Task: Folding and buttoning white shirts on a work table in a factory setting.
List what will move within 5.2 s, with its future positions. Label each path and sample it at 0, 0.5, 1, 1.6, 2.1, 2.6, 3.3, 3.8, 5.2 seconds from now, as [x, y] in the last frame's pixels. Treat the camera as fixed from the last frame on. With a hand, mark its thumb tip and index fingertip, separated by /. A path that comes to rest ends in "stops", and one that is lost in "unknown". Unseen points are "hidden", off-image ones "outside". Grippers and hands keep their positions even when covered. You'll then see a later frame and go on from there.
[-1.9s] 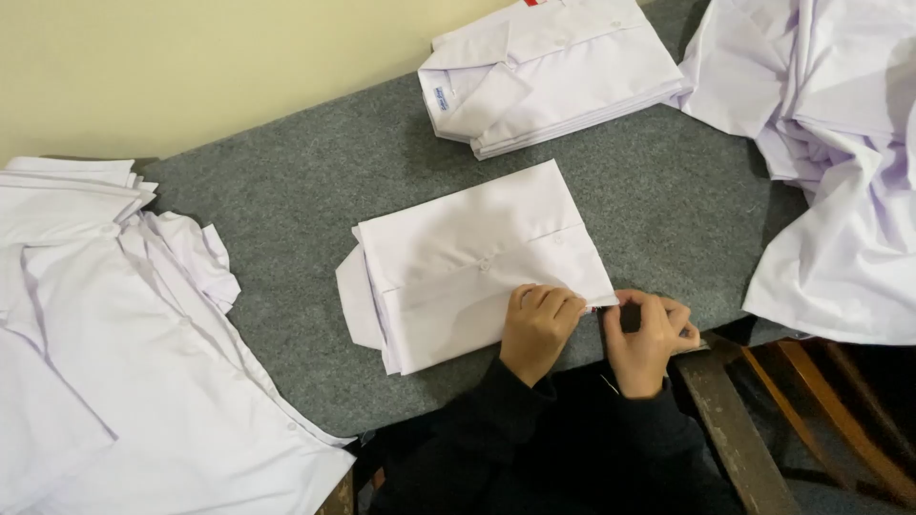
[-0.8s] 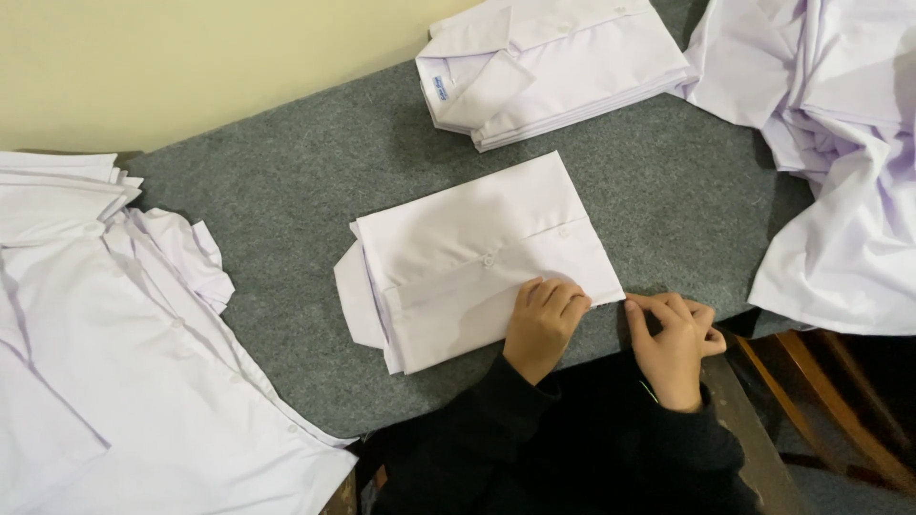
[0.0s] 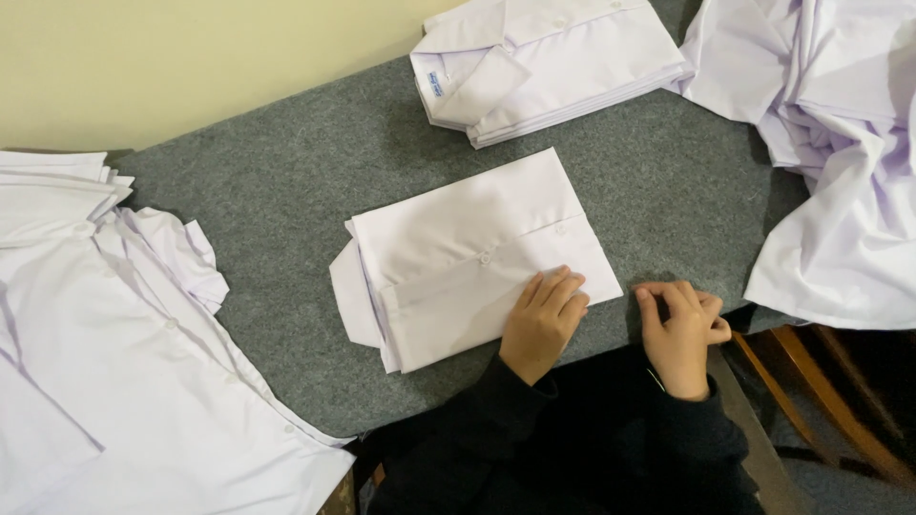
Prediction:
left hand: [589, 305]/[582, 299] [579, 311]/[591, 297] [576, 306]/[574, 285] [589, 261]/[598, 231] [593, 269]/[598, 224] [595, 274]/[597, 225] [601, 302]/[601, 292] [603, 292]/[599, 289] [603, 287]/[599, 296]
right hand: [642, 292]/[643, 296] [615, 293]/[630, 301] [604, 285]/[598, 266] [570, 306]/[582, 263] [580, 323]/[598, 275] [634, 321]/[634, 293] [621, 304]/[627, 297] [610, 298]/[622, 298] [625, 290]/[622, 306]

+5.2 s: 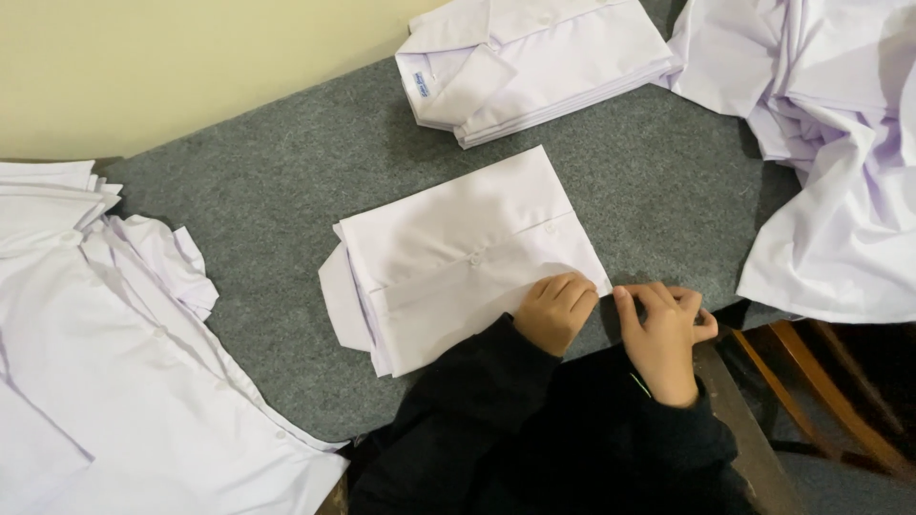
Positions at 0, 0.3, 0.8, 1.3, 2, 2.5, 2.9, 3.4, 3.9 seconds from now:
left hand: [597, 284]/[593, 293] [595, 286]/[591, 297] [598, 293]/[592, 297] [607, 324]/[600, 295] [605, 327]/[608, 293] [552, 254]/[567, 216] [582, 263]/[585, 228] [590, 270]/[583, 224] [603, 288]/[598, 245]
right hand: [618, 287]/[617, 303] [613, 286]/[619, 298] [610, 293]/[632, 296] [568, 297]/[567, 257] [549, 272]/[557, 230] [649, 246]/[620, 199] [566, 343]/[576, 276] [563, 352]/[587, 283] [591, 267]/[599, 207]

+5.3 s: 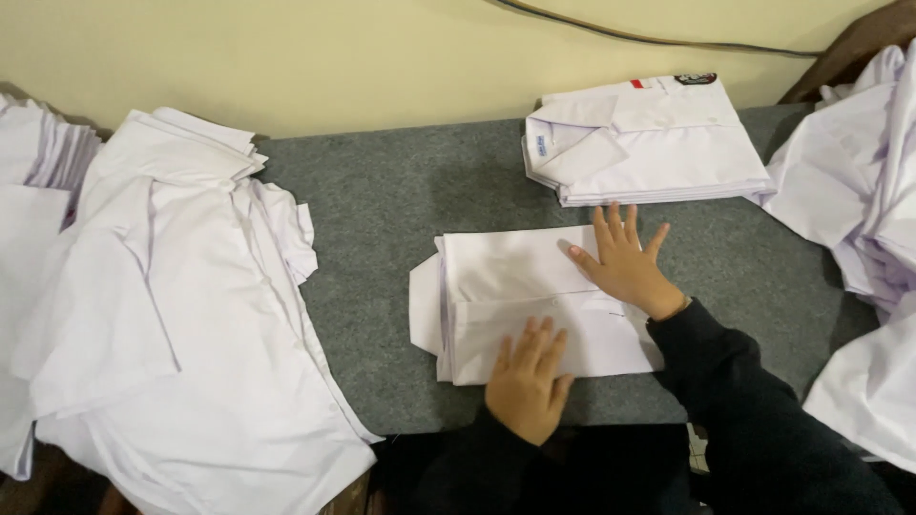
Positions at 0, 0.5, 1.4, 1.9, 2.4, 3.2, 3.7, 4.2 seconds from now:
left hand: [568, 374]/[564, 331] [505, 360]/[480, 321] [469, 322]/[454, 303] [464, 315]/[459, 311] [466, 316]/[466, 303] [497, 334]/[481, 294] [447, 344]/[452, 307] [453, 352]/[429, 327]
right hand: [567, 246]/[598, 206] [443, 310]/[440, 254] [475, 290]/[476, 288] [481, 292]/[481, 293] [471, 254]/[461, 237] [458, 268]/[435, 241] [448, 255]/[433, 210] [405, 320]/[409, 278]

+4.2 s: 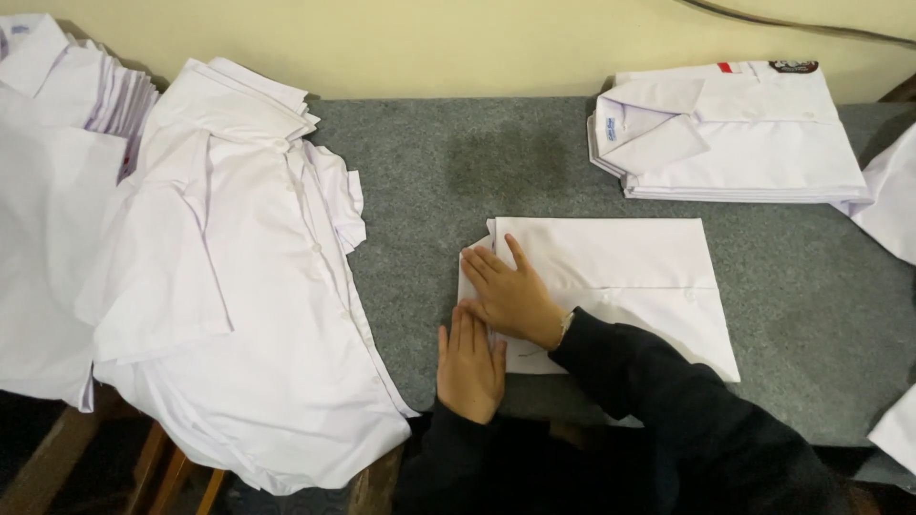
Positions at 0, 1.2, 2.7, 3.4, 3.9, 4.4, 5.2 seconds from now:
left hand: [502, 340]/[478, 312] [594, 272]/[588, 236] [537, 250]/[542, 214] [571, 300]/[560, 290] [514, 293]/[505, 282] [606, 298]/[606, 266] [556, 290]/[542, 251]
right hand: [457, 303]/[462, 260] [622, 269]/[629, 238] [734, 239]/[720, 221] [632, 301]/[629, 270] [632, 300]/[629, 267] [628, 300]/[630, 263] [652, 288]/[681, 257]

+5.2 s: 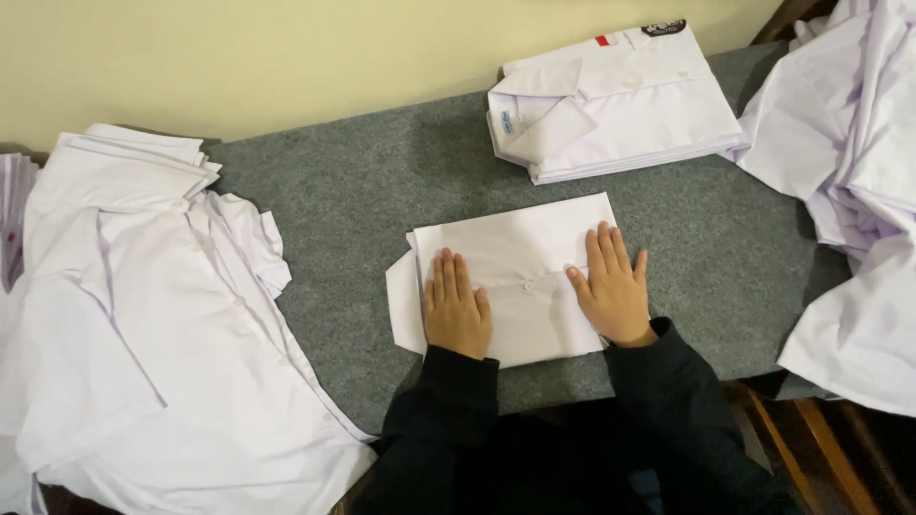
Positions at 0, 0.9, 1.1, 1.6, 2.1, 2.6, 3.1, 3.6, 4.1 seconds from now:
folded white collared shirt: [511, 285] [512, 285] [509, 285] [516, 288] [516, 288] [523, 287] [494, 266] [422, 201] [443, 262]
left hand: [482, 291]/[459, 256] [469, 266]/[441, 233] [465, 265]/[441, 233] [483, 318]/[461, 281] [473, 324]/[454, 283] [528, 371]/[509, 326] [418, 333]/[419, 293] outside [309, 295]/[329, 290]
right hand: [568, 269]/[590, 234] [566, 234]/[583, 203] [570, 228]/[594, 199] [577, 307]/[611, 266] [613, 286]/[644, 255] [614, 258]/[622, 274] [541, 301]/[547, 279] [453, 290]/[424, 301] [523, 344]/[492, 327]

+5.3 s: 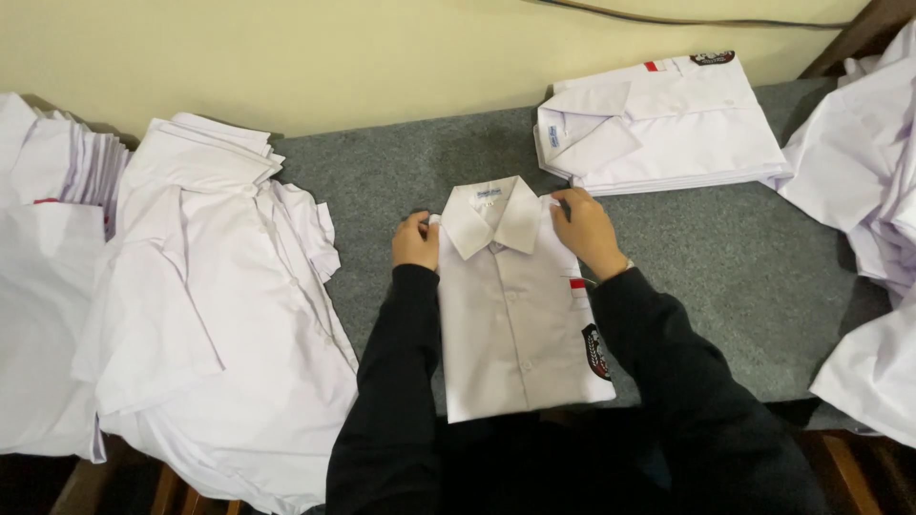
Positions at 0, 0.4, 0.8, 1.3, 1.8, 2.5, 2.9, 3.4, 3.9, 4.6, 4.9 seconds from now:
right hand: [552, 207]/[553, 198] [547, 198]/[550, 199] [553, 201]/[557, 181] [449, 198]/[469, 200] [462, 193]/[474, 201] [463, 192]/[474, 199] [457, 192]/[470, 202] [460, 193]/[471, 199] [448, 194]/[461, 196] [458, 187]/[469, 192] [458, 186]/[468, 192]

